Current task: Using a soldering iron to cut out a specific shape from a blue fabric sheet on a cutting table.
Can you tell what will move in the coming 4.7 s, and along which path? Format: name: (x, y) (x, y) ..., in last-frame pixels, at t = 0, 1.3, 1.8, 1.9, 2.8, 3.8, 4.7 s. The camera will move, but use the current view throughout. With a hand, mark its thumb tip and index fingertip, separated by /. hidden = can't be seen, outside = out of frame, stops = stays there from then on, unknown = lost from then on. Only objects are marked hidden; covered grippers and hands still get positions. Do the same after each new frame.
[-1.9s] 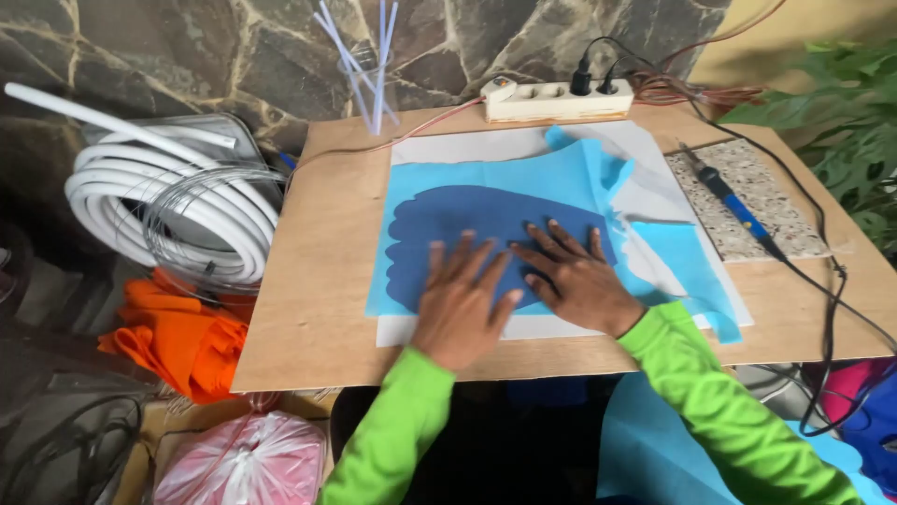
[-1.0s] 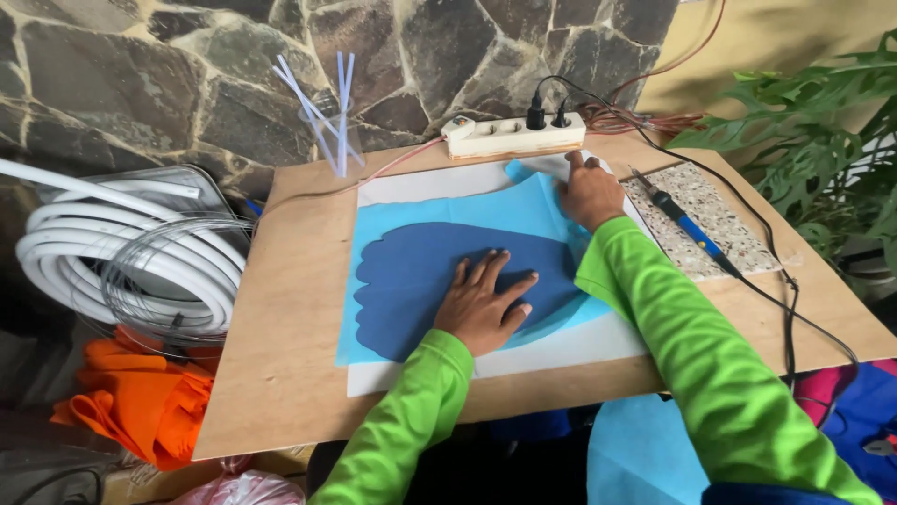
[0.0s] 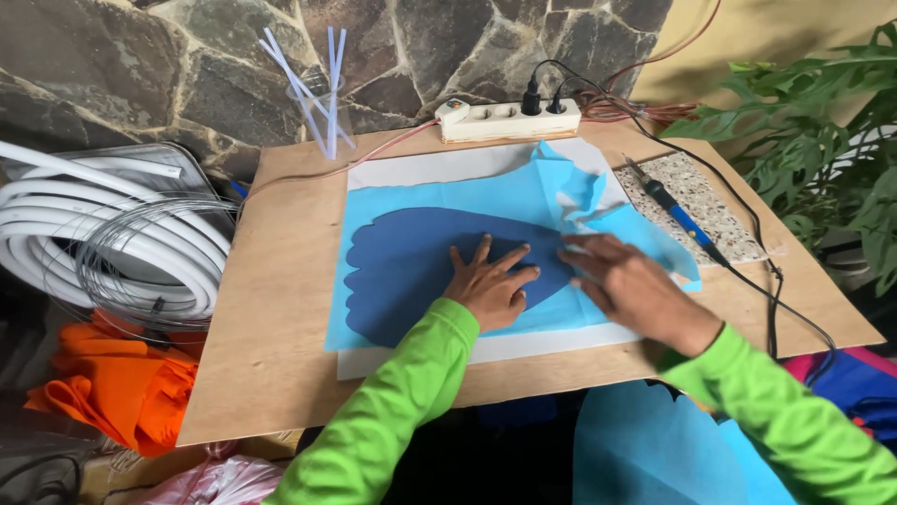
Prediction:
blue and black soldering iron: (673, 209) (691, 215) (737, 228) (681, 244) (638, 254) (629, 301) (623, 307)
left hand: (518, 295)/(538, 276) (544, 282)/(550, 260) (547, 281)/(554, 252) (546, 282)/(557, 254) (547, 285)/(557, 254) (547, 307)/(553, 255) (531, 300)/(548, 254)
right hand: (569, 283)/(559, 258) (697, 230)/(684, 221) (719, 231)/(723, 210) (655, 246)/(655, 231) (607, 240)/(612, 243) (607, 312)/(616, 285) (627, 305)/(603, 294)

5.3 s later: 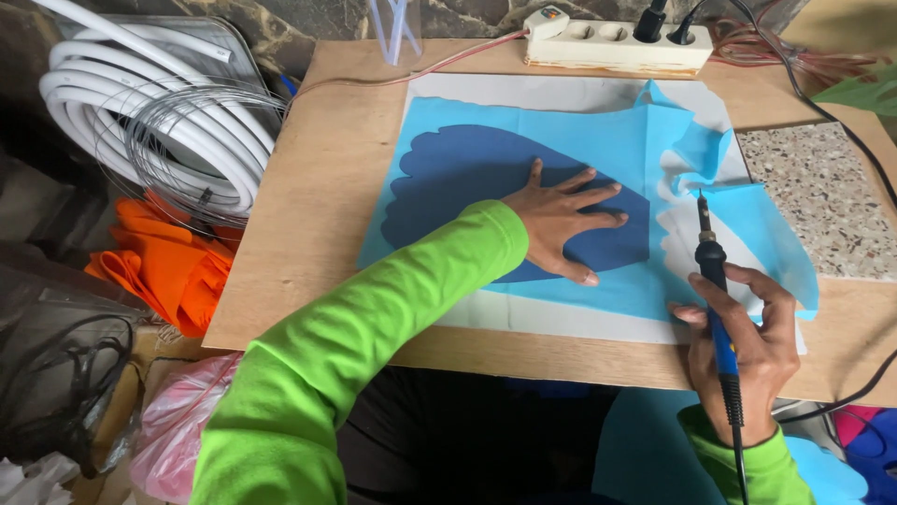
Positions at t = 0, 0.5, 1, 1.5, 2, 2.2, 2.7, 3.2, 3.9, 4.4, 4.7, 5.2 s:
blue and black soldering iron: (718, 306) (720, 306) (719, 305) (783, 254) (745, 247) (745, 247) (722, 249) (723, 256) (723, 288) (727, 302) (732, 310) (739, 249)
left hand: (592, 284)/(625, 221) (605, 261)/(628, 223) (592, 215)/(615, 212) (618, 240)/(641, 217) (616, 242)/(642, 218) (609, 244)/(633, 229) (615, 250)/(632, 231) (615, 249)/(637, 232) (622, 251)/(637, 235) (622, 251)/(637, 235) (621, 252)/(637, 236) (617, 252)/(635, 223)
right hand: (723, 302)/(694, 285) (714, 303)/(700, 285) (696, 303)/(697, 283) (763, 228)/(766, 231) (725, 223)/(729, 231) (718, 222)/(723, 232) (681, 223)/(697, 233) (682, 226)/(697, 240) (687, 270)/(689, 266) (688, 285)/(689, 279) (689, 293)/(691, 286) (706, 218)/(707, 230)

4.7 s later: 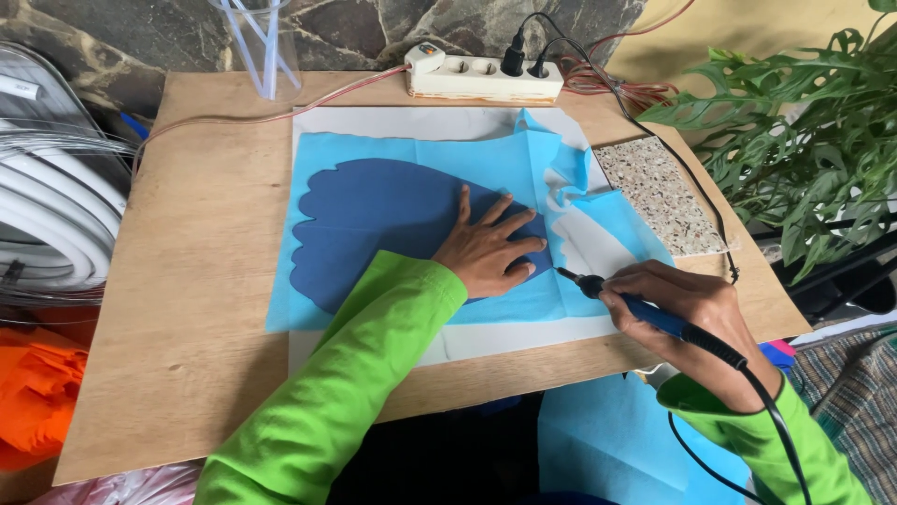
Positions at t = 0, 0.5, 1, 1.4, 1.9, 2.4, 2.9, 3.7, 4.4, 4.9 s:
blue and black soldering iron: (642, 310) (630, 254) (620, 256) (624, 274) (629, 274) (618, 259) (617, 266) (631, 288) (639, 301) (686, 269)
right hand: (608, 302)/(606, 294) (601, 231)/(603, 241) (592, 232)/(596, 245) (589, 245)/(597, 262) (600, 243)/(602, 260) (589, 230)/(591, 246) (589, 238)/(595, 259) (595, 255)/(603, 281) (592, 270)/(606, 293) (643, 267)/(676, 224)

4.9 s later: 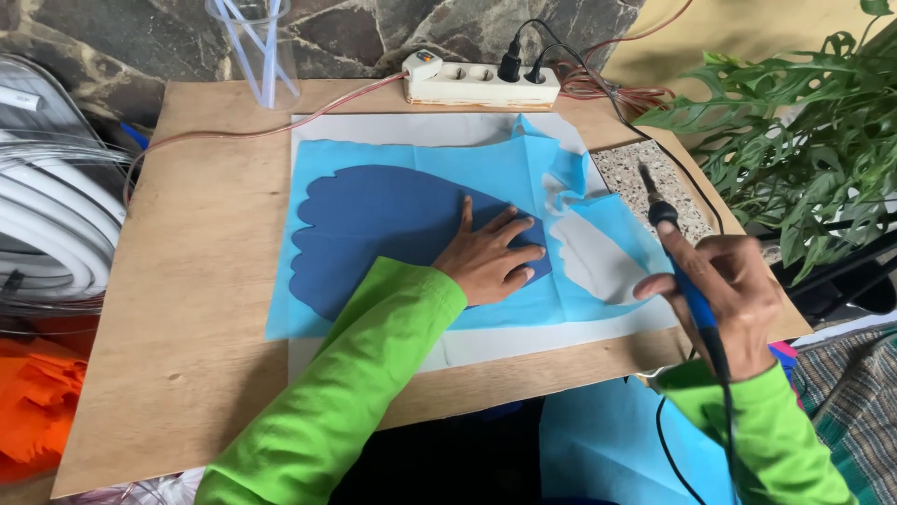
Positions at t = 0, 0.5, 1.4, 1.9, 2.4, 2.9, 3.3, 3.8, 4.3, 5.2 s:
blue and black soldering iron: (684, 274) (581, 246) (649, 263) (627, 264) (618, 263) (621, 275) (626, 291) (637, 314) (654, 259) (664, 186)
left hand: (530, 271)/(536, 260) (528, 270)/(541, 252) (529, 271)/(535, 252) (529, 271)/(534, 250) (530, 271)/(535, 251) (528, 271)/(537, 250) (529, 270)/(541, 249) (530, 270)/(541, 252) (529, 271)/(540, 254) (526, 277)/(522, 231)
right hand: (641, 271)/(673, 228) (555, 272)/(562, 254) (620, 257)/(622, 242) (603, 253)/(602, 244) (594, 252)/(594, 243) (592, 263)/(597, 255) (595, 276)/(595, 271) (602, 298)/(599, 295) (645, 273)/(627, 246) (660, 205)/(632, 162)

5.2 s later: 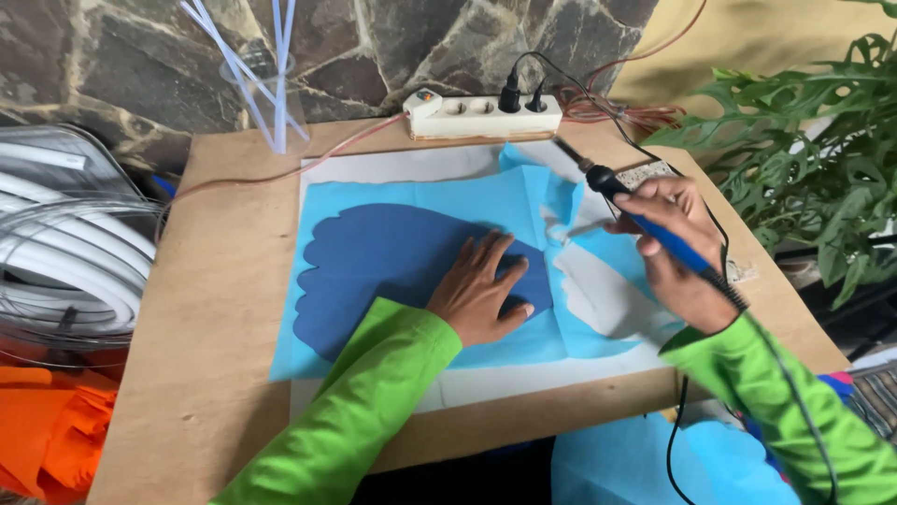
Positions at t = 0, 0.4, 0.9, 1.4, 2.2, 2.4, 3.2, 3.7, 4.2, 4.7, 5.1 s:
blue and black soldering iron: (649, 226) (575, 202) (568, 200) (569, 207) (595, 211) (604, 213) (634, 222) (645, 222) (625, 202) (567, 210) (569, 211)
left hand: (525, 312)/(521, 264) (527, 314)/(503, 252) (528, 308)/(505, 250) (528, 309)/(515, 255) (529, 308)/(524, 258) (529, 308)/(525, 259) (529, 308)/(525, 257) (529, 309)/(525, 258) (533, 307)/(499, 248) stops
right hand: (643, 247)/(617, 201) (546, 211)/(548, 189) (542, 201)/(542, 196) (537, 204)/(542, 208) (564, 209)/(570, 219) (573, 211)/(575, 221) (605, 220)/(606, 229) (611, 222)/(616, 232) (587, 199)/(590, 201) (536, 209)/(539, 210) (536, 211)/(539, 213)

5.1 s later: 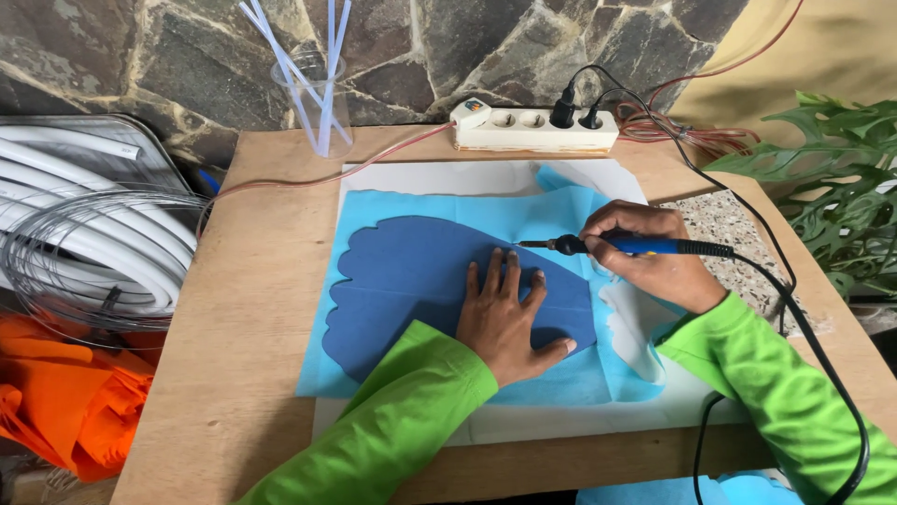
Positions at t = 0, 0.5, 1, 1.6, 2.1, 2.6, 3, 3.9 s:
blue and black soldering iron: (624, 245) (657, 252) (686, 260) (710, 272) (728, 270) (586, 234) (584, 233) (576, 197)
left hand: (566, 345)/(538, 276) (571, 343)/(546, 276) (572, 343)/(546, 275) (571, 343)/(546, 276) (570, 343)/(544, 277) (562, 343)/(544, 281) (554, 339)/(540, 283) (529, 305)/(504, 259)
right hand: (586, 242)/(589, 245) (619, 247)/(627, 256) (652, 257)/(650, 266) (671, 272)/(670, 277) (703, 280)/(703, 238) (578, 264)/(576, 253) (574, 262)/(573, 253) (563, 225)/(551, 199)

